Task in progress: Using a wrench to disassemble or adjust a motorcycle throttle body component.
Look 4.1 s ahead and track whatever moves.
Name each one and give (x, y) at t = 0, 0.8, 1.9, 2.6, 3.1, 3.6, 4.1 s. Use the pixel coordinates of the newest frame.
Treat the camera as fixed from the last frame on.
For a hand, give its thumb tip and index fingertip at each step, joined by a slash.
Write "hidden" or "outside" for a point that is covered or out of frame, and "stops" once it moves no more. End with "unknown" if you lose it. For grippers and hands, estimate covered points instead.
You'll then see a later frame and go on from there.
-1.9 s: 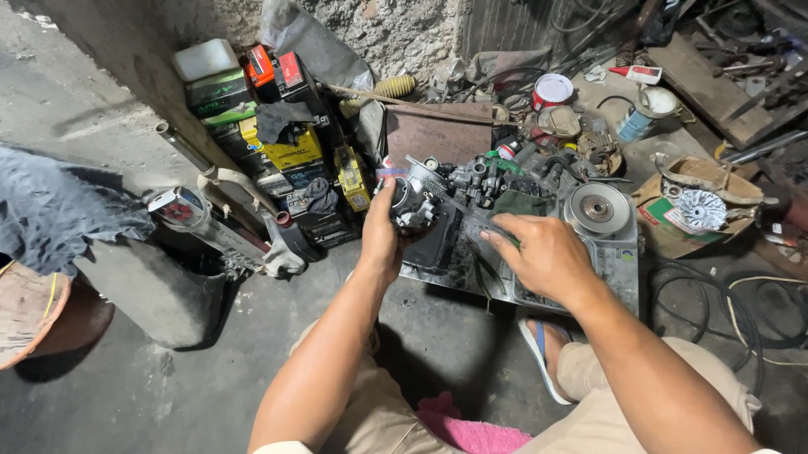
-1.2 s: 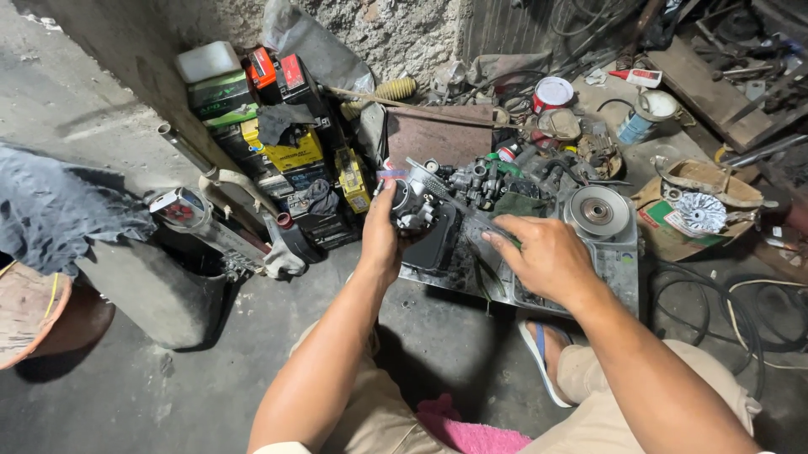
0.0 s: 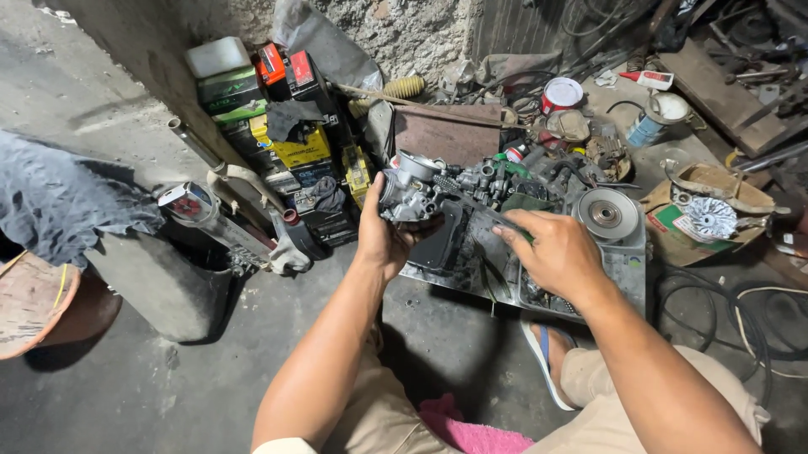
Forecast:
silver metal carburetor: (410, 189) (409, 191) (396, 188) (420, 198) (416, 196) (413, 195) (431, 197)
gray-handled small brush: (482, 208) (488, 201) (497, 212) (478, 214) (466, 230) (470, 223) (489, 199)
left hand: (380, 169)/(415, 180) (377, 169)/(413, 181) (360, 170)/(400, 176) (395, 182)/(405, 188) (388, 183)/(393, 180) (385, 178)/(389, 178) (407, 192)/(397, 183)
right hand: (505, 229)/(505, 217) (525, 220)/(517, 210) (522, 225)/(518, 214) (507, 222)/(510, 217) (495, 242)/(499, 245) (493, 232)/(496, 242) (513, 217)/(520, 212)

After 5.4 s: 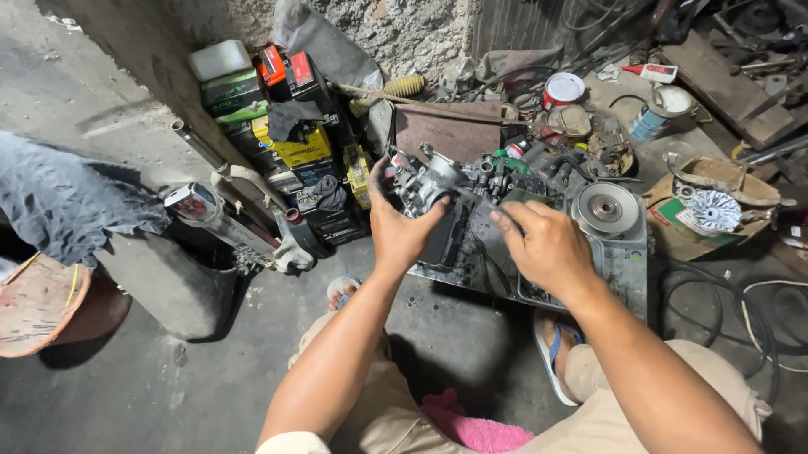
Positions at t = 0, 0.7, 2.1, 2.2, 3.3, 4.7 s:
gray-handled small brush: (477, 201) (480, 203) (474, 207) (470, 211) (481, 214) (495, 219)
left hand: (446, 200)/(382, 156) (436, 208)/(382, 149) (426, 208)/(368, 152) (424, 208)/(365, 151) (435, 210)/(380, 148) (448, 214)/(388, 158)
right hand: (499, 217)/(501, 211) (499, 222)/(498, 214) (492, 229)/(494, 219) (486, 228)/(489, 220) (499, 228)/(499, 219) (507, 232)/(507, 222)

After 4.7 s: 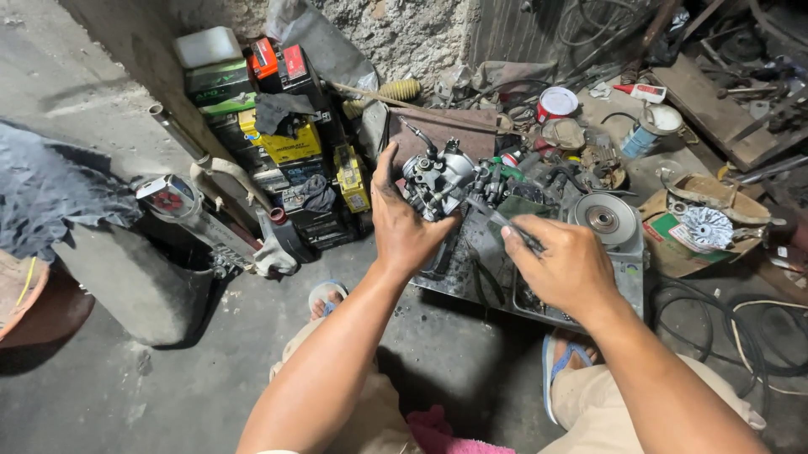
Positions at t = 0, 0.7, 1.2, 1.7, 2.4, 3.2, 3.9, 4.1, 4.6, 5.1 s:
gray-handled small brush: (497, 218) (496, 210) (493, 216) (486, 202) (500, 198) (503, 197) (500, 195) (502, 197) (500, 197) (492, 201)
right hand: (510, 232)/(510, 222) (521, 229)/(517, 223) (516, 235)/(510, 229) (508, 229)/(507, 215) (518, 217)/(520, 208) (524, 221)/(525, 212) (524, 215)/(522, 206) (521, 216)/(523, 206) (522, 220)/(523, 211) (515, 226)/(516, 215)

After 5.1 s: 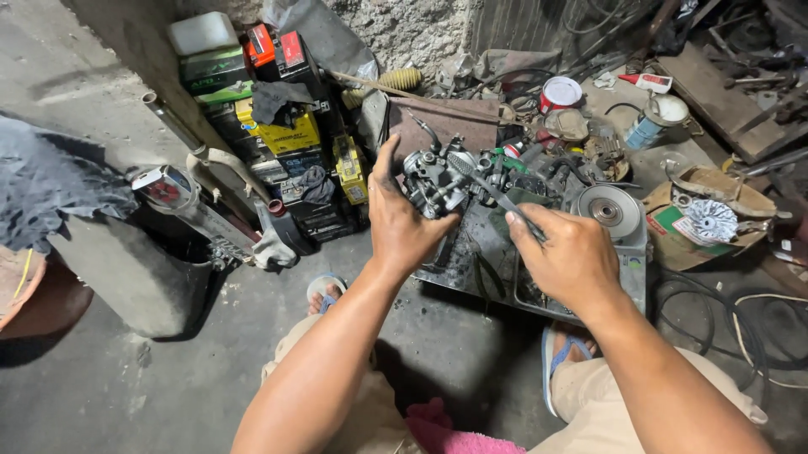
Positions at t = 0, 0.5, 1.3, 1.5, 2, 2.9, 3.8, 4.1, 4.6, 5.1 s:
silver metal carburetor: (437, 179) (430, 176) (440, 182) (434, 178) (431, 175) (429, 175) (424, 182) (421, 184) (431, 187) (428, 181)
gray-handled small brush: (495, 194) (494, 194) (494, 191) (492, 204) (500, 191) (489, 205) (487, 211) (485, 210) (484, 200) (491, 221)
left hand: (453, 212)/(387, 132) (444, 205)/(373, 132) (457, 215)/(393, 137) (449, 208)/(382, 135) (446, 204)/(377, 133) (446, 206)/(373, 128) (442, 207)/(359, 139) (435, 209)/(355, 143) (449, 215)/(385, 144) (445, 209)/(372, 138)
right hand: (519, 220)/(519, 209) (518, 223)/(519, 210) (514, 220)/(516, 210) (513, 223)/(513, 214) (522, 220)/(526, 207) (511, 225)/(515, 218) (509, 228)/(511, 218) (506, 234)/(508, 223) (507, 235)/(509, 221) (511, 243)/(515, 232)

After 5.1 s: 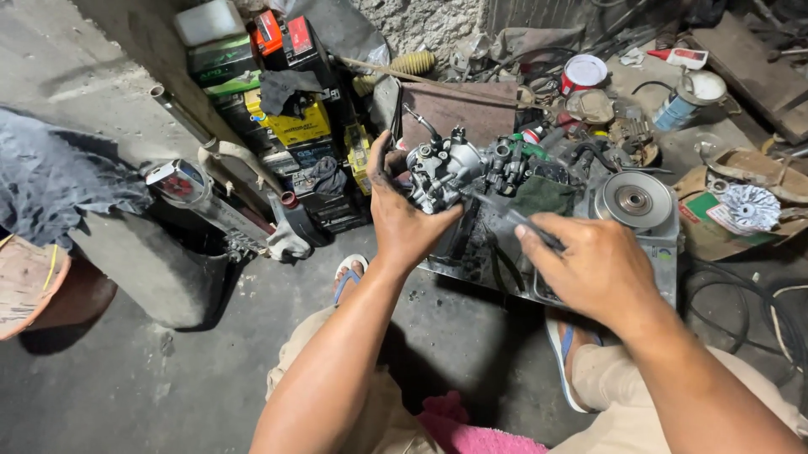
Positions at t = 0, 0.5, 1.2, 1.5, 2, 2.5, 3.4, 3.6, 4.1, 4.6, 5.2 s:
gray-handled small brush: (510, 214) (509, 215) (519, 205) (522, 219) (512, 214) (498, 223) (513, 209) (513, 212) (509, 214) (503, 202) (503, 194)
left hand: (459, 202)/(380, 128) (460, 210)/(393, 136) (469, 214)/(397, 140) (467, 216)/(401, 138) (466, 213)/(397, 138) (459, 209)/(388, 133) (464, 210)/(391, 138) (457, 209)/(391, 132) (457, 209)/(390, 129) (442, 193)/(358, 128) (455, 200)/(374, 129)
right hand: (531, 238)/(535, 225) (527, 235)/(533, 218) (538, 227)/(545, 216) (534, 236)/(543, 226) (525, 234)/(533, 232) (524, 241)/(516, 227) (533, 229)/(528, 210) (536, 227)/(531, 214) (530, 230)/(524, 218) (524, 226)/(524, 211) (521, 218)/(519, 200)

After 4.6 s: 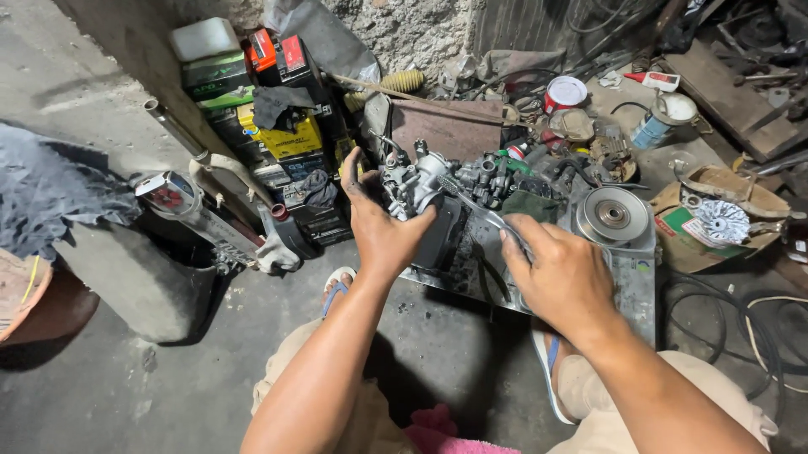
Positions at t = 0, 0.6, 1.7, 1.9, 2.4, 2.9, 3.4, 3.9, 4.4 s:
left hand: (429, 206)/(349, 143) (441, 213)/(364, 144) (443, 214)/(371, 145) (446, 216)/(377, 151) (437, 207)/(366, 143) (434, 207)/(362, 142) (442, 210)/(371, 148) (439, 212)/(365, 148) (429, 201)/(348, 147)

